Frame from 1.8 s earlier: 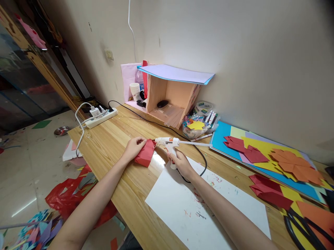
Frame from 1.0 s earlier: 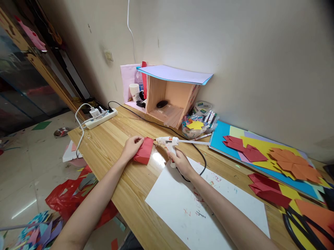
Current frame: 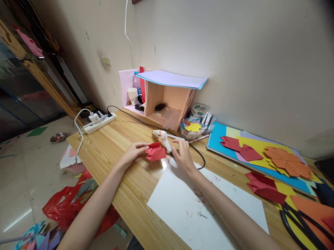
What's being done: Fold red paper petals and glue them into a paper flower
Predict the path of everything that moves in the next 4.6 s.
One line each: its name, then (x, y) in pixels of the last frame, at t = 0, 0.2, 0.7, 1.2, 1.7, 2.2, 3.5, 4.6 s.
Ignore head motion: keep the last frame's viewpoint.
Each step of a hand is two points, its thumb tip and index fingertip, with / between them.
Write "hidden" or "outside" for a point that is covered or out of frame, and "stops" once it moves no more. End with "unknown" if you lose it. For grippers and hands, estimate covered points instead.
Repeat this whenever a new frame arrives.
folded red paper petal: (156, 151) (157, 152) (158, 154) (158, 153) (160, 159) (160, 161) (159, 157) (150, 149)
left hand: (150, 147)/(152, 145) (151, 147)/(153, 146) (154, 148)/(155, 147) (156, 149)/(154, 145) (160, 155)/(158, 148) (161, 158)/(160, 149) (158, 154)/(156, 148) (150, 147)/(147, 142)
right hand: (173, 147)/(171, 143) (167, 157)/(169, 153) (164, 160)/(165, 157) (163, 163)/(164, 160) (164, 159)/(165, 154) (164, 160)/(163, 155) (167, 156)/(163, 155) (167, 158)/(169, 155)

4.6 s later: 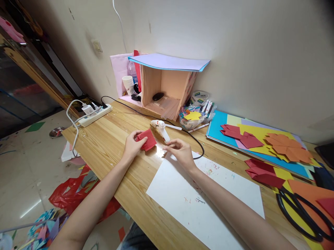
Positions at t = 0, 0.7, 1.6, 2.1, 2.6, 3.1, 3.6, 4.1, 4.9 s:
folded red paper petal: (147, 140) (130, 133) stops
left hand: (147, 138)/(145, 133) (131, 134)/(124, 128) (162, 138)/(162, 140) (166, 139)/(167, 141) (168, 142)/(172, 145) (167, 148)/(166, 151) (166, 143)/(167, 146) (165, 139)/(166, 141) (163, 140)/(165, 140)
right hand: (165, 148)/(167, 145) (174, 140)/(174, 140) (168, 144)/(167, 143) (174, 141)/(171, 139) (172, 144)/(170, 141) (167, 150)/(165, 144) (169, 148)/(169, 141) (174, 140)/(171, 143) (184, 134)/(168, 135)

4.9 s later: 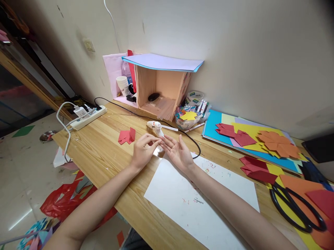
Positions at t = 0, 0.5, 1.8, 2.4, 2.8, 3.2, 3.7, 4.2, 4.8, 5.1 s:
left hand: (160, 142)/(162, 141) (161, 140)/(161, 142) (163, 153)/(163, 156) (165, 151)/(164, 156) (164, 149)/(166, 154) (165, 151)/(166, 155) (165, 150)/(167, 154) (166, 149)/(167, 153) (164, 143)/(165, 144) (160, 140)/(161, 142)
right hand: (181, 135)/(164, 137) (173, 141)/(161, 136) (163, 153)/(163, 153) (168, 151)/(167, 151) (166, 151)/(166, 150) (166, 150)/(165, 152) (169, 146)/(167, 148) (166, 149)/(165, 150) (195, 122)/(197, 121) (194, 103)/(193, 103)

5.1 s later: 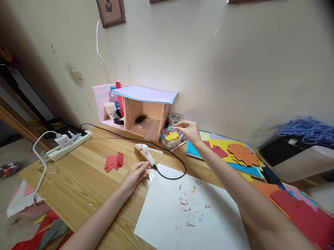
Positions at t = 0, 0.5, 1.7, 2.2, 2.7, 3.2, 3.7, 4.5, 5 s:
folded red paper petal: (114, 162) (114, 162) (122, 165) (131, 167) (139, 171) (139, 172) (140, 171) (138, 170) (138, 168)
white hot glue gun: (144, 151) (144, 151) (144, 151) (159, 153) (156, 159) stops
left hand: (149, 163)/(150, 165) (147, 161)/(147, 163) (122, 163)/(118, 156) (127, 159)/(126, 159) (137, 160)/(135, 162) (136, 162)/(134, 164) (136, 162)/(135, 164) (134, 161)/(132, 163) (133, 160)/(131, 162)
right hand: (175, 127)/(174, 127) (169, 130)/(169, 131) (148, 161)/(146, 159) (157, 163)/(156, 160) (155, 169)/(154, 171) (154, 170)/(151, 170) (153, 170)/(149, 168) (154, 169)/(150, 165) (154, 168)/(151, 165)

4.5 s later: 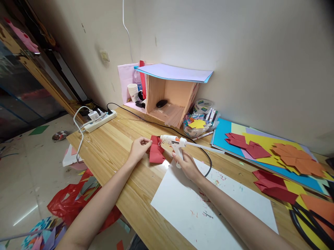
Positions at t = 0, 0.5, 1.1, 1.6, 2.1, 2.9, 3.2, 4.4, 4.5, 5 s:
folded red paper petal: (157, 151) (157, 149) (144, 137) (162, 152) (169, 158) (168, 154) (167, 153) (165, 158) (165, 161) (166, 163)
white hot glue gun: (176, 144) (176, 143) (168, 128) (161, 132) stops
left hand: (153, 142)/(151, 143) (153, 141)/(150, 143) (138, 131)/(137, 133) (156, 143)/(156, 145) (162, 146)/(164, 147) (165, 153)/(168, 152) (164, 151)/(167, 152) (167, 154)/(165, 154) (168, 156)/(166, 156) (169, 159)/(166, 160)
right hand: (174, 153)/(169, 149) (174, 152)/(170, 149) (166, 137)/(165, 139) (168, 145)/(166, 139) (176, 151)/(173, 148) (178, 155)/(171, 148) (178, 156)/(171, 148) (174, 155)/(170, 149) (171, 158)/(169, 155) (171, 158)/(171, 157)

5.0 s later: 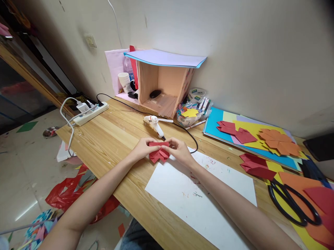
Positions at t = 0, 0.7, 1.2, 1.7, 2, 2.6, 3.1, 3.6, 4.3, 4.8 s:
left hand: (162, 147)/(159, 149) (164, 149)/(163, 150) (165, 152)/(164, 151) (166, 150)/(165, 148) (166, 150)/(164, 147) (166, 151)/(163, 144) (165, 151)/(164, 142) (158, 137)/(158, 138) (157, 138)/(156, 139) (158, 138)/(159, 138)
right hand: (163, 146)/(164, 146) (164, 145)/(164, 146) (163, 146)/(163, 147) (164, 144)/(166, 147) (164, 144)/(166, 147) (164, 148)/(164, 147) (164, 146)/(165, 147) (164, 145)/(165, 145) (162, 148)/(159, 143) (165, 145)/(159, 141)

